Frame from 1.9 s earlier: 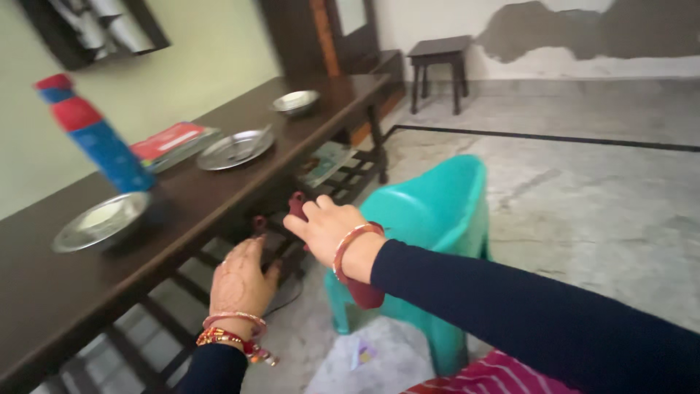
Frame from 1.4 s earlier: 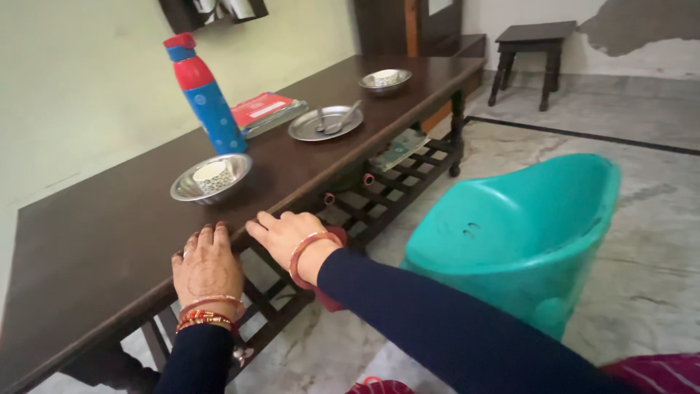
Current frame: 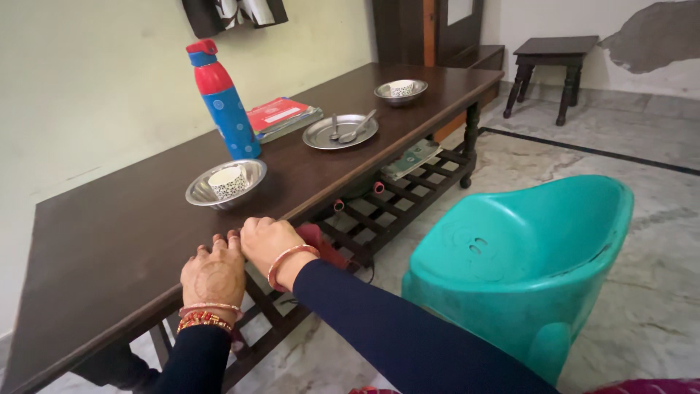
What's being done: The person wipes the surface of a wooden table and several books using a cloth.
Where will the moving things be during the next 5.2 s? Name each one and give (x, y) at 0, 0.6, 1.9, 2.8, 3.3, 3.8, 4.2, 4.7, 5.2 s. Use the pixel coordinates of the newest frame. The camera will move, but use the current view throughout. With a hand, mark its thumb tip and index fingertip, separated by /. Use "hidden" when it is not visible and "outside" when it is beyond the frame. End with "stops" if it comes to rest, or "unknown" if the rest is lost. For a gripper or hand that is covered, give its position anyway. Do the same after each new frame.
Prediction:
maroon cloth: (318, 243) (329, 242) (279, 264) (267, 264) (263, 264) (274, 274) (298, 266) (399, 199) (415, 184)
left hand: (233, 281)/(229, 236) (249, 270)/(237, 221) (201, 314)/(188, 270) (187, 311)/(180, 264) (185, 305)/(178, 257) (193, 303)/(186, 251) (210, 300)/(194, 259) (310, 254)/(309, 218) (351, 205)/(352, 183)
right hand: (258, 244)/(260, 237) (277, 241)/(275, 219) (216, 287)/(210, 264) (209, 290)/(197, 263) (209, 290)/(198, 267) (211, 284)/(202, 254) (236, 290)/(205, 265) (351, 218)/(350, 213) (366, 196)/(367, 193)

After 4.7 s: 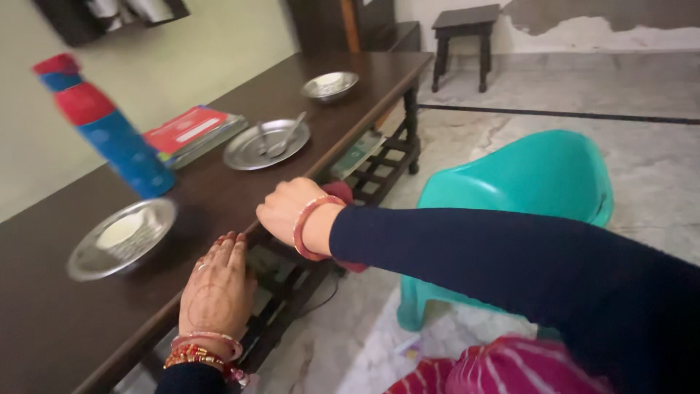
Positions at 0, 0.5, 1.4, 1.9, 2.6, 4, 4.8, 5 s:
maroon cloth: (339, 194) (355, 168) (338, 169) (333, 165) (336, 141) (313, 206) (367, 203) (362, 207)
left hand: (248, 278)/(238, 236) (288, 206)/(284, 179) (290, 202)/(286, 180) (292, 202)/(289, 182) (302, 205)/(299, 189) (306, 220)/(289, 193) (293, 225)/(292, 206) (309, 214)/(311, 189)
right hand: (289, 227)/(286, 220) (303, 192)/(304, 187) (304, 198)/(299, 195) (311, 199)/(303, 194) (319, 180)/(313, 167) (292, 185)/(301, 182) (338, 153)/(353, 137) (332, 155)/(346, 140)

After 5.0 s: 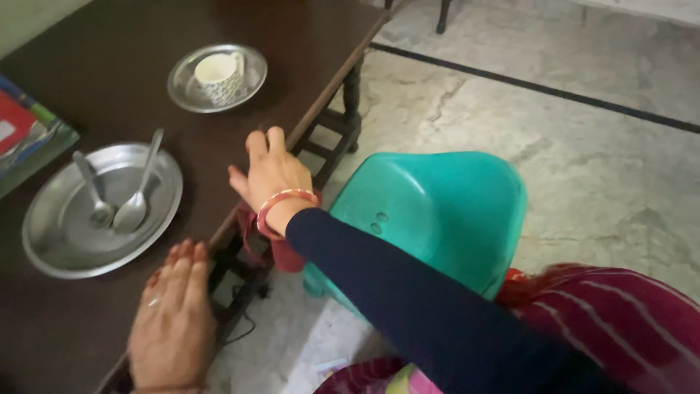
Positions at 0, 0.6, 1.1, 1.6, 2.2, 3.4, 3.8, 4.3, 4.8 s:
maroon cloth: (279, 251) (308, 210) (314, 203) (317, 196) (316, 188) (319, 175) (310, 153) (335, 162) (368, 188)
left hand: (194, 286)/(196, 243) (269, 189)/(273, 155) (287, 178)/(288, 137) (282, 177)/(288, 131) (286, 167)/(285, 123) (285, 149)/(287, 109) (278, 144)/(266, 99) (270, 145)/(264, 110) (358, 203)/(336, 174)
right hand: (230, 172)/(252, 148) (274, 129)/(336, 94) (287, 112)/(331, 81) (285, 107)/(329, 75) (282, 99)/(325, 67) (282, 87)/(325, 57) (274, 80)/(312, 48) (279, 95)/(314, 56) (330, 153)/(342, 154)

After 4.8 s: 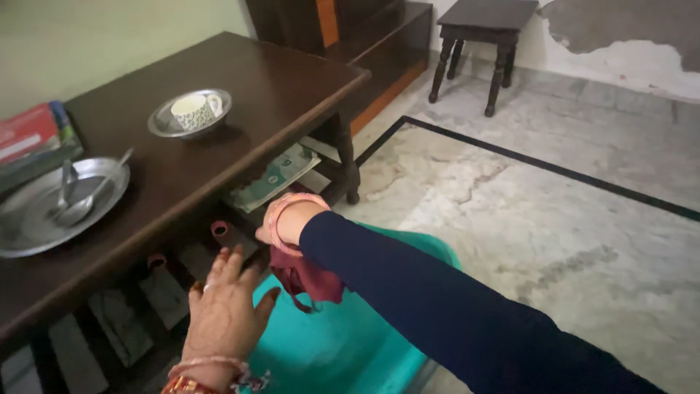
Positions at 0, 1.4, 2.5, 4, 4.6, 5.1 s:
maroon cloth: (307, 276) (285, 384) (224, 323) (182, 243) (183, 247) (205, 221)
teal plastic chair: (339, 334) outside (259, 330) stops
left hand: (275, 294)/(262, 255) outside (144, 300)/(88, 265) (28, 234)/(20, 242) (20, 235)/(18, 235) (53, 235)/(16, 194)
right hand: (265, 230)/(288, 231) outside/(226, 389) (140, 280)/(148, 269) (106, 215)/(103, 168) (115, 211)/(107, 169) (172, 154)/(179, 104)

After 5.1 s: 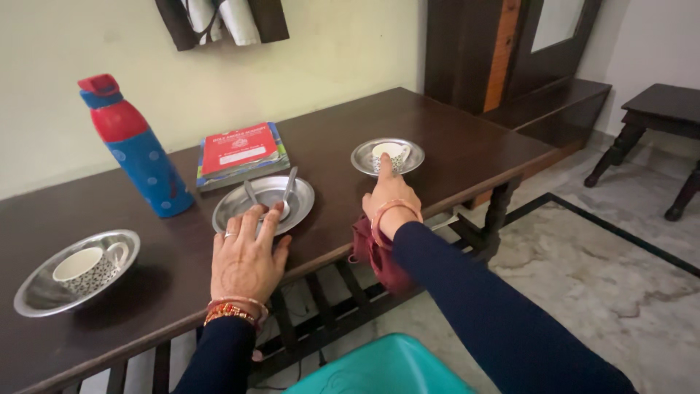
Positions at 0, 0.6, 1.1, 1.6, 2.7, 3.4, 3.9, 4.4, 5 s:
maroon cloth: (377, 257) (365, 273) (361, 279) (344, 279) (374, 205) (381, 220) stops
steel bowl with patterned cup: (387, 158) (371, 166) stops
small steel spoon: (252, 194) (252, 194) (252, 194) (252, 194) (257, 205) (252, 201) (258, 206) (209, 205) (214, 220)
large steel spoon: (288, 194) (288, 194) (288, 194) (288, 194) (290, 213) stops
left hand: (287, 240)/(278, 204) (290, 238)/(276, 205) (288, 238)/(272, 228) (276, 227)/(271, 223) (237, 219)/(239, 205) (252, 223)/(255, 217) (252, 223)/(246, 202) (219, 218)/(180, 191) (209, 214)/(205, 212)
right hand: (369, 194)/(387, 154) (352, 206)/(365, 183) (344, 209)/(356, 179) (310, 217)/(300, 204) (304, 198)/(302, 194) (299, 198)/(297, 196) (300, 199)/(297, 198) (305, 197)/(299, 193) (305, 195)/(302, 194)

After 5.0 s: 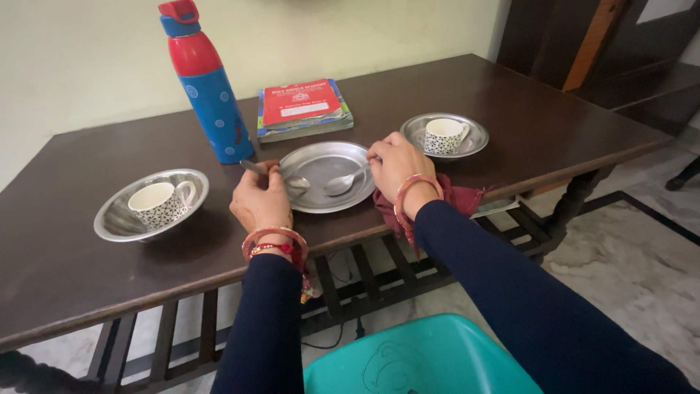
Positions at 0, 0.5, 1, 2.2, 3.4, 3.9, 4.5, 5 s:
maroon cloth: (453, 200) (453, 201) (455, 198) (380, 298) (475, 256) (508, 227) (499, 234) (479, 192)
small steel spoon: (276, 175) (298, 185) (306, 194) stops
large steel spoon: (350, 180) (351, 177) (352, 176) (369, 179) stops
left hand: (275, 168)/(270, 165) (267, 170)/(264, 169) (258, 170)/(254, 171) (291, 246)/(268, 213) (414, 237)/(404, 226) (422, 235)/(412, 232) (423, 239)/(415, 233) (422, 229)/(408, 219)
right hand: (373, 162)/(370, 161) (375, 157)/(376, 160) (375, 156)/(377, 160) (355, 231)/(359, 224) (441, 213)/(427, 203) (443, 214)/(421, 208) (424, 223)/(419, 225) (430, 227)/(409, 209)

